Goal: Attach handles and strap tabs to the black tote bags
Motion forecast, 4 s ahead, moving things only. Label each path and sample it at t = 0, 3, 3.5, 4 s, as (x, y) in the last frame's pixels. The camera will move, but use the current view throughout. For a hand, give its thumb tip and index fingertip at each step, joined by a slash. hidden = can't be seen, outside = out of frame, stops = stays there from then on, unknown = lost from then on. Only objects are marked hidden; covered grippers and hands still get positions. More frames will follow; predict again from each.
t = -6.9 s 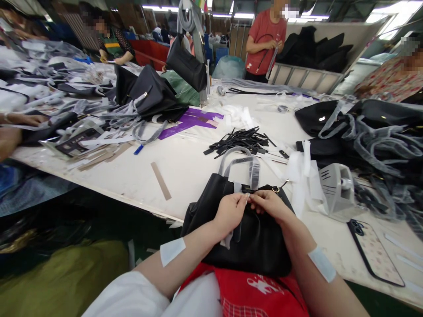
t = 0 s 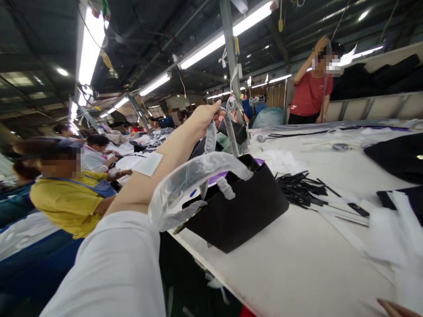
black tote bag with wrapped handles: (238, 204) (176, 164) stops
small metal fitting: hidden (277, 246) (245, 226) hidden
left hand: (221, 96)/(223, 113) (282, 256)/(278, 245) (247, 229)/(249, 227) (217, 188)/(212, 187)

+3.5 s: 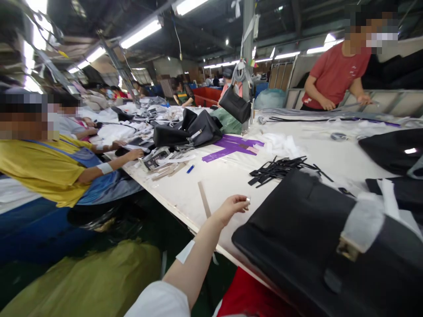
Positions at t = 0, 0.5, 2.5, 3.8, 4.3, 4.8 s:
black tote bag with wrapped handles: hidden (295, 269) hidden (286, 283) (293, 285) (295, 284)
black strap tab with gold buckle: hidden hidden (302, 207) (304, 224) (327, 231) (357, 260)
left hand: (250, 205)/(250, 204) (220, 166)/(214, 164) (295, 208)/(292, 208) (296, 230)/(293, 233) (317, 237)/(324, 243) (332, 238)/(315, 240)

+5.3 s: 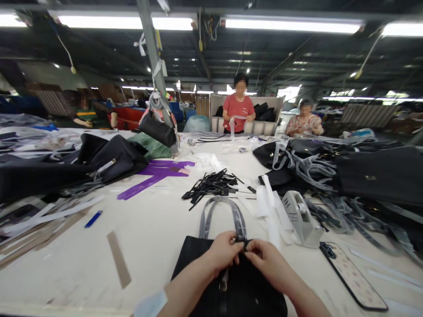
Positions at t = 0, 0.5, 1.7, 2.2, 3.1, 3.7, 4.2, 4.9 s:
black tote bag with wrapped handles: (228, 284) (224, 267) (232, 304) (227, 266) (218, 266) (221, 279) (229, 312) (231, 312)
black strap tab with gold buckle: (242, 243) (247, 246) (257, 249) (270, 246) (263, 250) (260, 252) stops
left hand: (247, 244)/(244, 245) (249, 253)/(245, 244) (253, 257)/(254, 257) (256, 253)/(267, 257) (252, 247)/(255, 246) (247, 244)/(251, 244) (250, 248)/(254, 248) (254, 257)/(258, 250)
right hand: (248, 252)/(247, 256) (247, 254)/(252, 262) (266, 260)/(268, 265) (265, 258)/(263, 262) (258, 252)/(259, 259) (257, 247)/(252, 256) (259, 241)/(262, 260) (262, 245)/(260, 260)

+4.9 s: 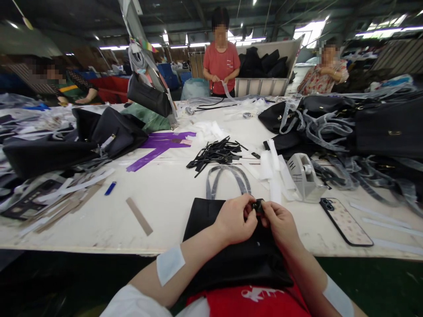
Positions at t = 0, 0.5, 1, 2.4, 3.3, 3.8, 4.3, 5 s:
black tote bag with wrapped handles: (233, 253) (233, 252) (233, 250) (233, 243) (229, 229) (226, 249) stops
black strap tab with gold buckle: (258, 207) (255, 206) (255, 214) (256, 208) (240, 203) stops
white protective wrapping strip: hidden hidden hidden (269, 167) (238, 209) (200, 195) (208, 206) (214, 251)
folded white wrapping strip: hidden hidden hidden hidden (252, 211) (259, 207) (263, 200) (278, 194)
left hand: (254, 212)/(259, 206) (248, 213)/(253, 202) (237, 197)/(235, 193) (242, 198)/(246, 205) (251, 217)/(244, 220) (205, 199)/(198, 208) (214, 196)/(217, 210) (227, 211)/(226, 222)
right hand: (262, 203)/(260, 214) (264, 203)/(262, 215) (262, 220)/(269, 232) (269, 185)/(267, 184) (255, 210)/(250, 210) (270, 198)/(269, 197) (273, 205)/(259, 198) (246, 212)/(253, 217)

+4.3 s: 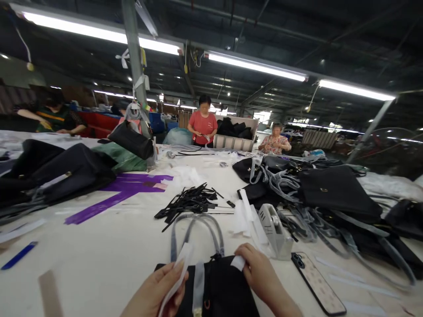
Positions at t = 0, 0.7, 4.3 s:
black tote bag with wrapped handles: (211, 295) (211, 295) (197, 297)
white protective wrapping strip: (177, 277) outside (202, 293)
folded white wrapping strip: (239, 262) (254, 253) (254, 253)
left hand: (186, 261)/(187, 282) (199, 284)/(195, 304) (208, 289)/(204, 304)
right hand: (249, 268)/(235, 260) (221, 282)/(228, 290) (210, 273)/(212, 281)

